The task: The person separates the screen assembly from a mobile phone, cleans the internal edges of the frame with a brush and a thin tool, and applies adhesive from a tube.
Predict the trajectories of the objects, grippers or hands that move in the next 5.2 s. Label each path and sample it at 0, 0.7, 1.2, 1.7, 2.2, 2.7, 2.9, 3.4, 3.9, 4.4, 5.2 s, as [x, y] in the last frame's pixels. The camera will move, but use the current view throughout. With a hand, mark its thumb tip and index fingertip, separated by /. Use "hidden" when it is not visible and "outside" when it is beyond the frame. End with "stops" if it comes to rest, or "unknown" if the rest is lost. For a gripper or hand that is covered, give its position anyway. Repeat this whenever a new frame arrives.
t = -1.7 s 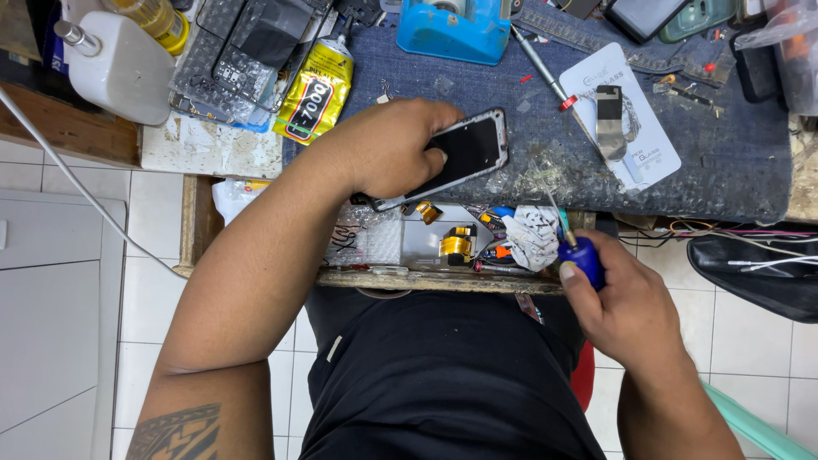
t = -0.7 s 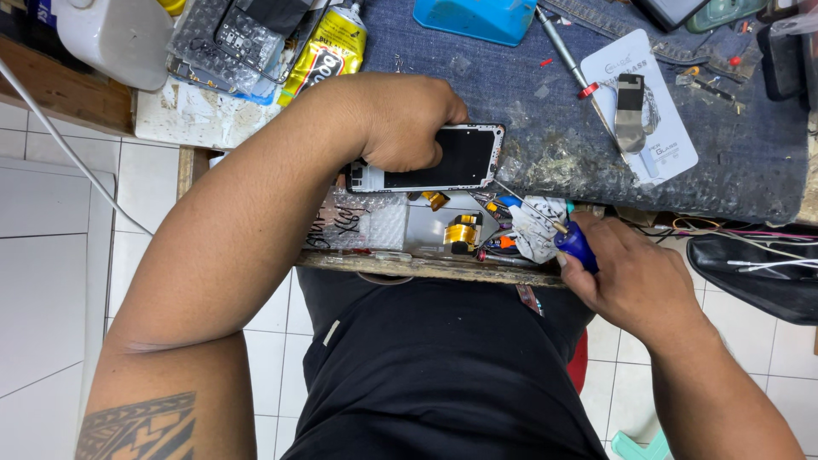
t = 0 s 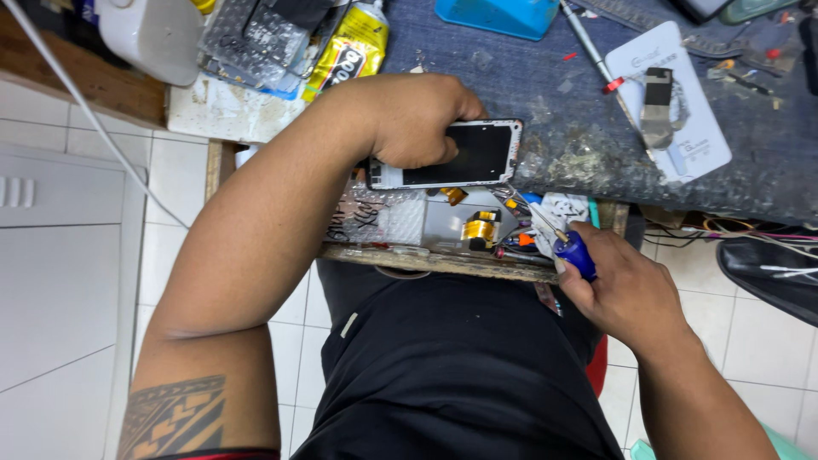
phone frame with black centre: [445, 155] [442, 157] [440, 161] [439, 162] [440, 161] [455, 126] [450, 128] [452, 127] [453, 128] [451, 128] [434, 92]
blue rotary tool with metal rod: [576, 254] [528, 257] [515, 260] [487, 260] [488, 259] [541, 264] [545, 246] [521, 251] [505, 262] [507, 261] [528, 277]
left hand: [446, 158]/[478, 141] [439, 159]/[470, 141] [436, 162]/[464, 146] [435, 162]/[465, 146] [436, 162]/[464, 148] [452, 144]/[460, 113] [455, 139]/[457, 109] [454, 136]/[460, 105] [453, 136]/[457, 107] [453, 137]/[459, 106] [430, 100]/[433, 42]
right hand: [560, 265]/[577, 226] [514, 269]/[528, 227] [501, 272]/[515, 228] [475, 272]/[488, 229] [474, 272]/[486, 227] [521, 273]/[536, 229] [532, 258]/[545, 215] [508, 262]/[521, 218] [496, 273]/[508, 227] [496, 273]/[510, 227] [513, 289]/[525, 241]

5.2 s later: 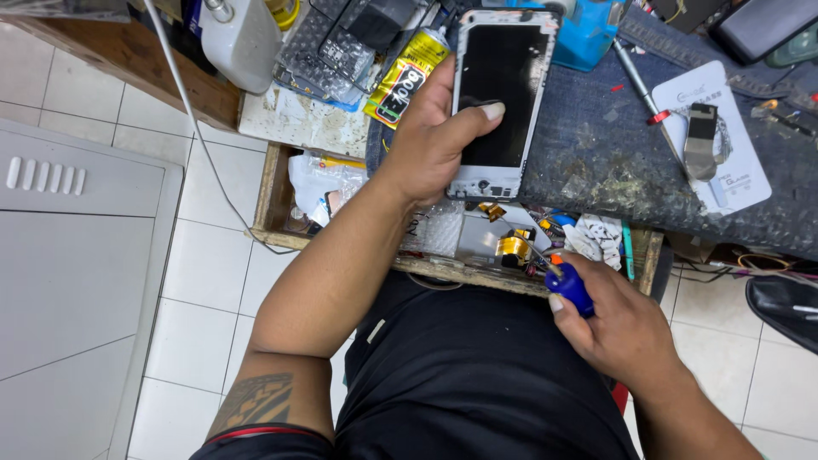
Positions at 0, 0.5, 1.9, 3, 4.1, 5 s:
phone frame with black centre: [500, 105] [495, 93] [490, 95] [505, 110] [543, 145] [517, 127]
blue rotary tool with metal rod: [570, 289] [584, 287] [547, 288] [547, 264] [584, 252] [622, 273]
left hand: [496, 112]/[503, 59] [498, 108]/[511, 31] [396, 74]/[517, 46] [405, 96]/[533, 67] [458, 134]/[549, 49] [389, 139]/[513, 72]
right hand: [554, 300]/[569, 254] [564, 294]/[586, 250] [527, 298]/[548, 251] [528, 276]/[548, 227] [602, 232]/[569, 198] [620, 268]/[615, 236]

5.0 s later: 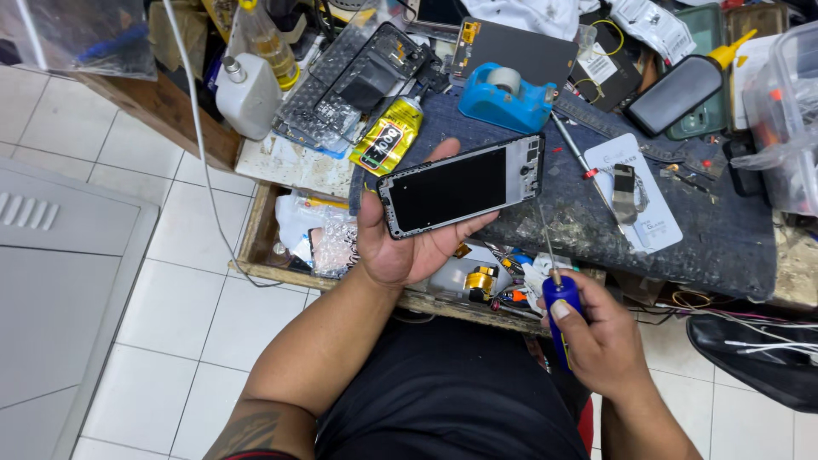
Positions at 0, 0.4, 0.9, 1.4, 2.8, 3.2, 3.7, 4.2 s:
phone frame with black centre: [460, 187] [461, 190] [469, 195] [469, 195] [475, 196] [452, 187] [476, 193] [491, 173]
blue rotary tool with metal rod: [562, 309] [551, 311] [540, 314] [527, 314] [491, 327] [616, 294] [742, 181] [746, 187]
left hand: [360, 194]/[457, 146] [366, 201]/[459, 153] [378, 209]/[466, 158] [382, 211]/[469, 158] [392, 217]/[475, 158] [379, 163]/[457, 150] [419, 147]/[478, 156] [452, 112]/[495, 137]
right hand: [560, 305]/[555, 278] [544, 308]/[541, 281] [531, 312]/[529, 282] [518, 319]/[515, 288] [478, 340]/[481, 296] [602, 303]/[617, 267] [726, 183]/[772, 168] [705, 205]/[729, 193]

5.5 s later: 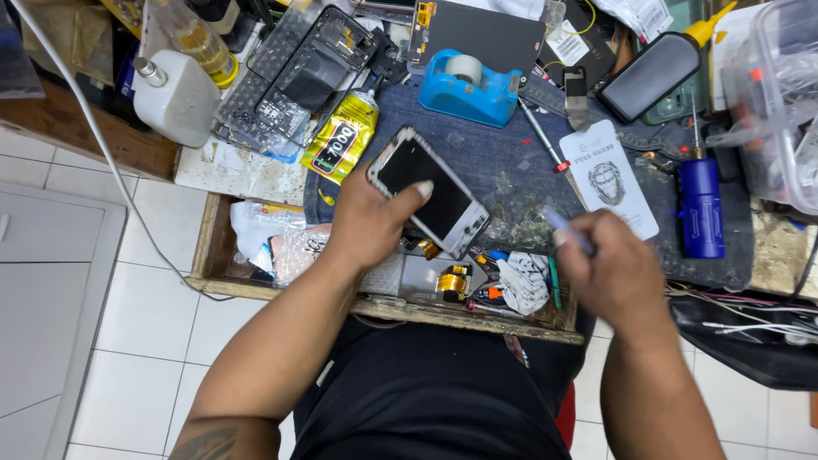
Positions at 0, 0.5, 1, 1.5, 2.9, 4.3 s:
thin blue-grey scraping tool: [567, 230] [550, 227] [529, 209] [518, 207] hidden hidden
left hand: [424, 193]/[422, 177] [424, 193]/[427, 208] [399, 224]/[397, 241] [460, 260]/[478, 215] [450, 248]/[467, 211] [455, 255]/[471, 216]
right hand: [564, 237]/[579, 230] [544, 231]/[555, 219] [534, 222]/[529, 204] [525, 228]/[517, 205] [475, 189]/[448, 163] [418, 173]/[394, 154]

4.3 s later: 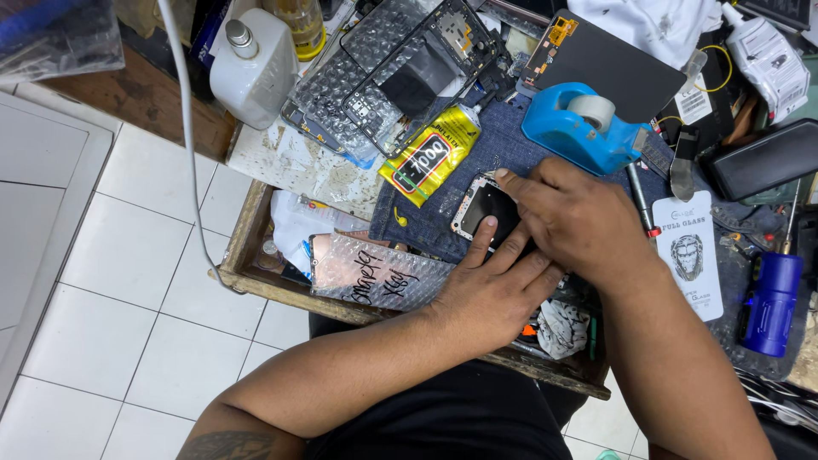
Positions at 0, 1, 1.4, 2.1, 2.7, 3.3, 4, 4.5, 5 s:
thin blue-grey scraping tool: hidden [635, 231] [629, 229] [628, 228] [622, 227] [608, 244] [609, 251] [605, 262] [614, 258]
right hand: [522, 208]/[502, 181] [647, 246]/[624, 235] [641, 242]/[617, 235] [641, 242]/[616, 233] [648, 245]/[610, 234] [629, 277]/[591, 262] [631, 276]/[593, 264] [617, 283]/[587, 277] [622, 277]/[594, 267]

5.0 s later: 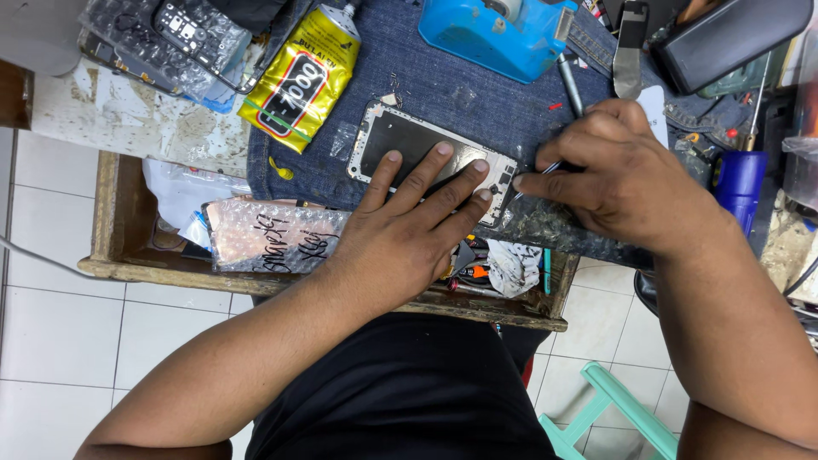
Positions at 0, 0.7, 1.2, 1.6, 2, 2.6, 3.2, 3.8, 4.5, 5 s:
phone frame with black centre: [432, 164] [432, 164] [432, 164] [432, 164] [432, 164] [432, 164] [454, 174] [446, 170] stops
thin blue-grey scraping tool: [543, 174] [540, 187] [546, 220] [548, 226] [535, 219] [546, 239] [495, 236] [478, 235] [447, 221] [421, 217]
left hand: [450, 251]/[483, 203] [447, 245]/[482, 199] [454, 198]/[477, 191] [464, 191]/[482, 183] [470, 187]/[486, 186] [468, 186]/[478, 188] [454, 182]/[467, 188] [441, 186]/[476, 149] [438, 194]/[480, 143] [442, 191]/[485, 132]
right hand: [555, 194]/[522, 189] [552, 214]/[517, 202] [554, 241]/[519, 211] [549, 245]/[521, 209] [539, 240]/[518, 211] [532, 246]/[510, 216] [480, 247]/[459, 208] [459, 239]/[441, 211] [432, 235]/[413, 200] [405, 241]/[383, 197]

